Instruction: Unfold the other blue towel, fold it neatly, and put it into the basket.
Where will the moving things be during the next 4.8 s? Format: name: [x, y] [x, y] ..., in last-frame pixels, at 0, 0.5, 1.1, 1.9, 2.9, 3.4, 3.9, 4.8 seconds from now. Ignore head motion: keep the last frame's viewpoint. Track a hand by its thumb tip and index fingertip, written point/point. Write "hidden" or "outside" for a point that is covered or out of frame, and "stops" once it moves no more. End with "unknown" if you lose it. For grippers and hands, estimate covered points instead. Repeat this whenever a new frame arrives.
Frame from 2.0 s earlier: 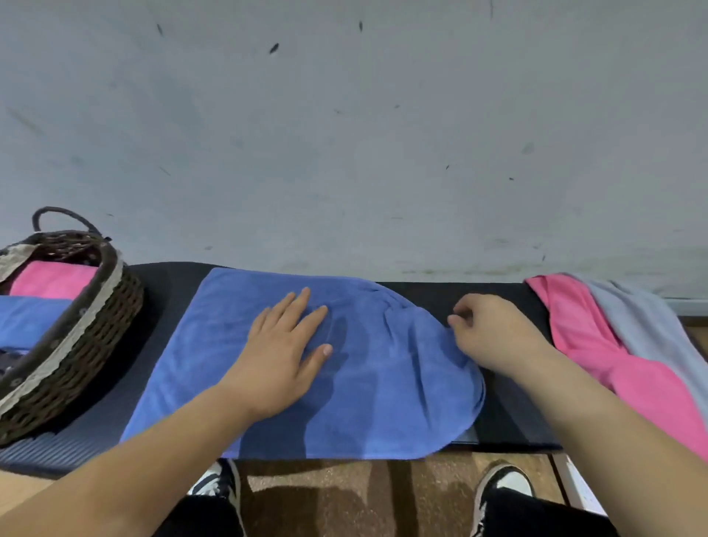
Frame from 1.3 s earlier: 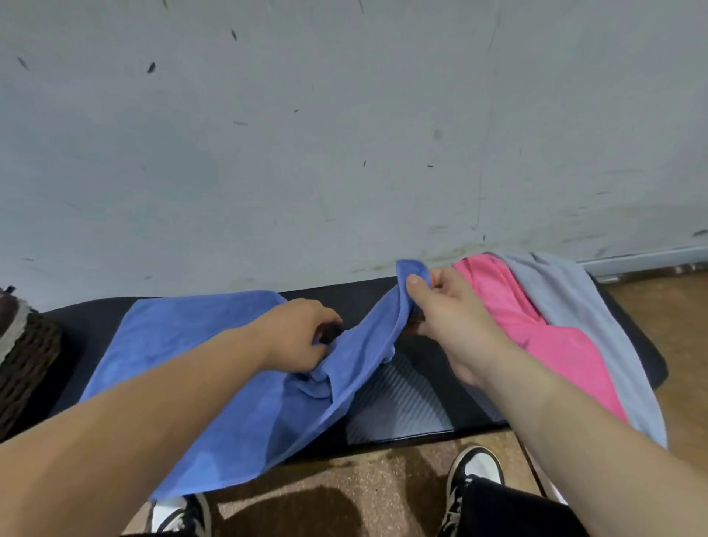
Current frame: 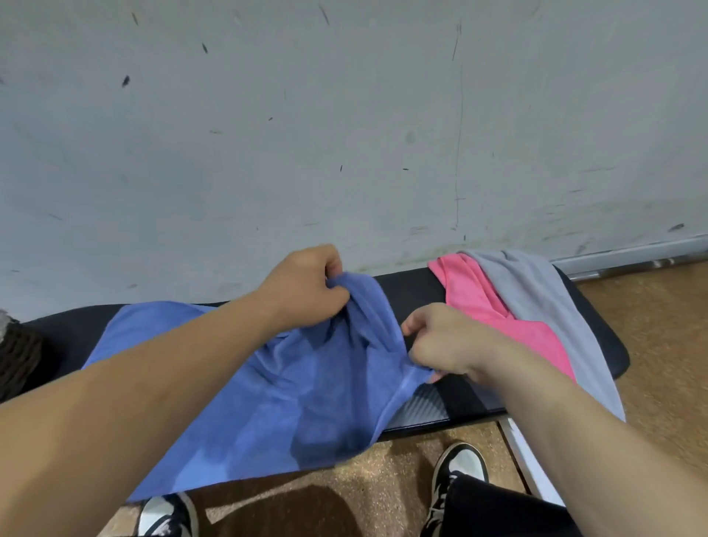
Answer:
blue towel: [260, 393] [264, 375] [296, 378] [283, 366] [310, 372] [323, 372] [308, 375] [217, 367]
left hand: [334, 288]/[333, 282] [374, 368]/[372, 328] [391, 294]/[398, 292] [413, 341]/[402, 291] [452, 295]/[431, 287] [429, 274]/[423, 279] [377, 250]/[381, 266] [128, 314]/[135, 315]
right hand: [428, 357]/[408, 353] [420, 338]/[429, 327] [434, 344]/[434, 339] [440, 335]/[458, 323] [440, 346]/[444, 345] [461, 355]/[484, 365] [398, 340]/[436, 349] [77, 395]/[111, 399]

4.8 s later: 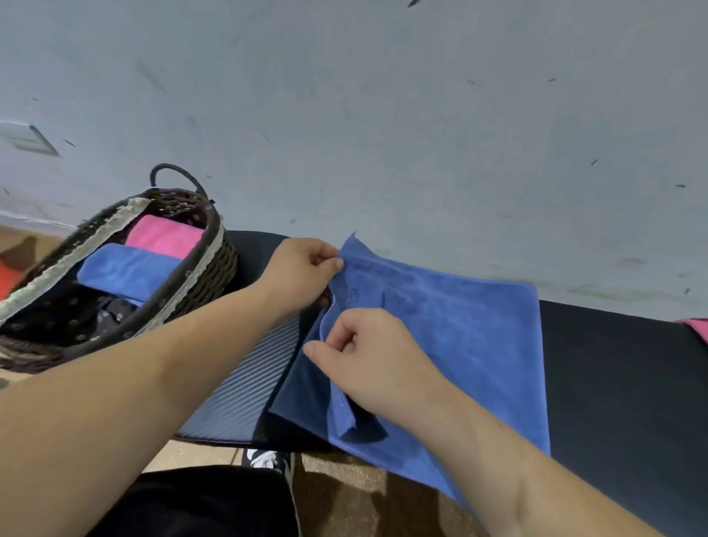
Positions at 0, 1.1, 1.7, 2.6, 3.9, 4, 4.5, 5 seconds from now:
blue towel: [431, 360] [420, 382] [406, 383] [403, 378] [410, 383] [418, 383] [422, 387] [458, 385]
left hand: [334, 262]/[339, 265] [331, 353]/[313, 348] [313, 398]/[295, 386] [316, 371]/[297, 358] [301, 308]/[305, 274] [341, 324]/[336, 295] [403, 384]/[381, 320] [456, 383]/[437, 309]
right hand: [310, 341]/[337, 358] [443, 345]/[466, 314] [368, 297]/[379, 283] [380, 262]/[386, 264] [514, 346]/[530, 354] [511, 343]/[528, 356] [535, 339]/[547, 339] [511, 448]/[515, 369]

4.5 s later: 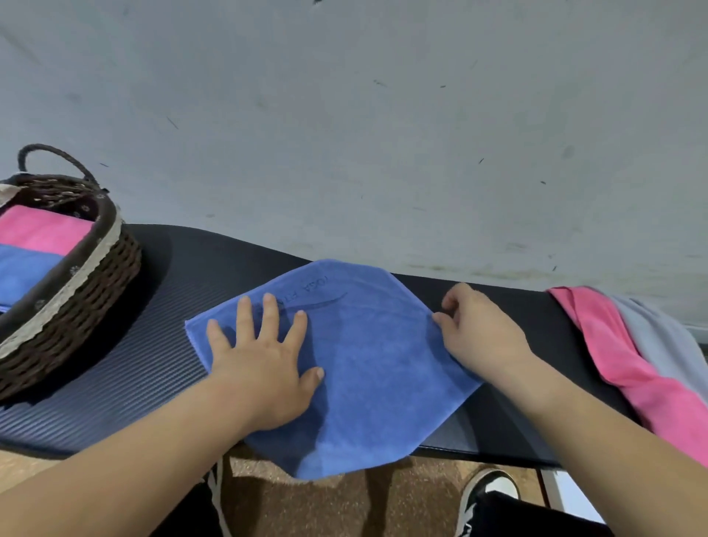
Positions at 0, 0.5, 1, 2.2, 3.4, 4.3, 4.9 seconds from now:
blue towel: [343, 365] [374, 359] [409, 357] [406, 382] [358, 355] [421, 367] [412, 364]
left hand: [325, 365]/[303, 307] [373, 357]/[355, 292] [351, 439]/[340, 400] [310, 336]/[309, 344] [296, 288]/[284, 297] [411, 343]/[410, 320] [395, 342]/[368, 339]
right hand: [439, 312]/[448, 312] [418, 405]/[423, 339] [409, 452]/[404, 376] [502, 354]/[505, 358] [402, 371]/[409, 319] [447, 333]/[468, 350] [422, 388]/[427, 325]

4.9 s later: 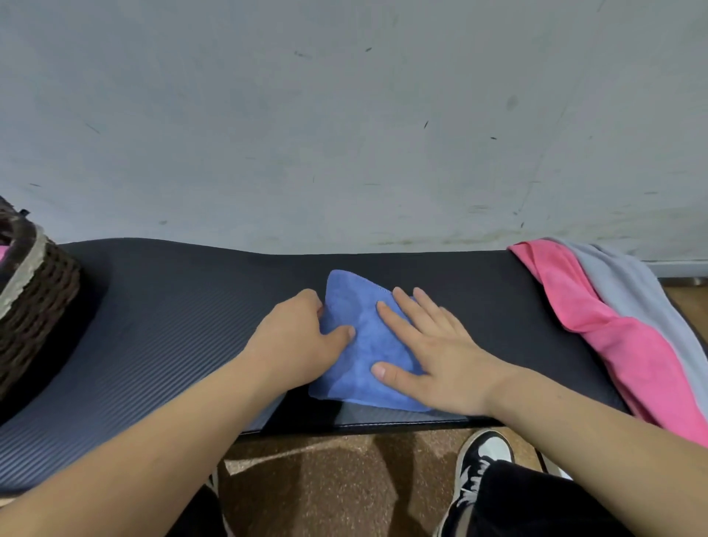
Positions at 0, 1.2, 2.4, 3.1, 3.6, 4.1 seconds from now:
blue towel: [367, 343] [370, 330] outside outside outside outside
left hand: [348, 324]/[319, 325] [379, 344]/[351, 323] outside outside outside [41, 331]/[66, 302]
right hand: [379, 366]/[380, 301] [404, 311]/[401, 272] [121, 311]/[160, 281] outside outside [65, 303]/[92, 289]

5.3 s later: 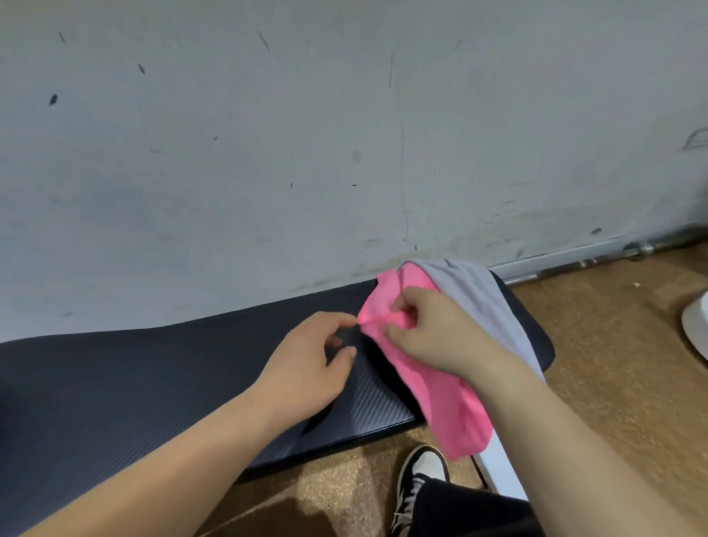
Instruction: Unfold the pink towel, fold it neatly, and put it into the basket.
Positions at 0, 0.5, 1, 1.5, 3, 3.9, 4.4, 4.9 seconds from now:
pink towel: [426, 365] [426, 361] [357, 372] [202, 393] [141, 426] [183, 416] [137, 417] [119, 427]
left hand: [352, 348]/[362, 323] [390, 369]/[402, 332] [319, 396]/[333, 369] [180, 399]/[161, 409] [43, 462]/[16, 469] [164, 402]/[156, 356] [111, 438]/[107, 384] [142, 448]/[134, 383]
right hand: [387, 328]/[393, 323] [458, 327]/[471, 318] [405, 325]/[423, 306] [245, 416]/[271, 384] [147, 456]/[154, 386] [253, 364]/[282, 320] [152, 413]/[185, 352] [224, 405]/[256, 347]

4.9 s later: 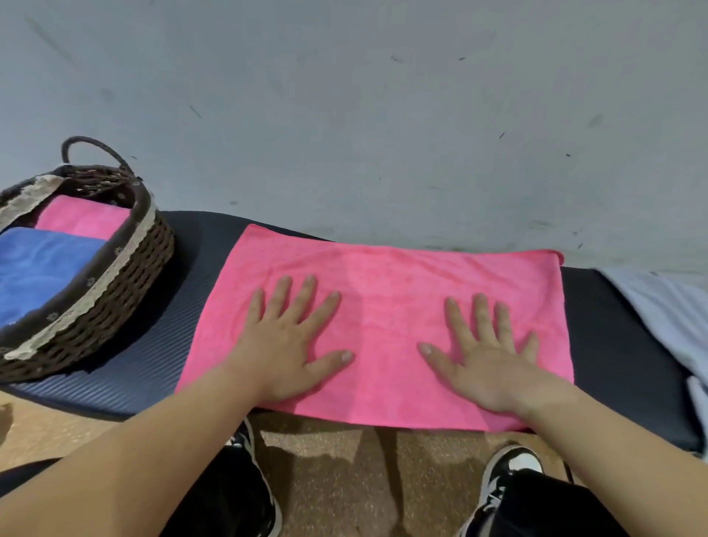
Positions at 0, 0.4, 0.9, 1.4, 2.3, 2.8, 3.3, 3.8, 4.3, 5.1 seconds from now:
pink towel: [382, 332] [375, 324] [394, 325] [403, 335] [445, 331] [464, 336] [461, 332] [487, 350] [539, 366] [404, 334]
left hand: [347, 353]/[336, 290] [454, 371]/[452, 308] [503, 392]/[502, 335] [508, 409]/[512, 336] [544, 286]/[571, 276] [587, 292]/[585, 248] [599, 335]/[587, 290] [613, 289]/[602, 292] [689, 257]/[663, 250] [328, 230]/[336, 228]
right hand: [423, 343]/[449, 297] [529, 349]/[534, 323] [562, 323]/[580, 329] [632, 412]/[642, 383] [604, 371]/[634, 373] [670, 384]/[668, 374] [670, 450]/[677, 407] [659, 399]/[677, 407] outside [349, 338]/[369, 337]

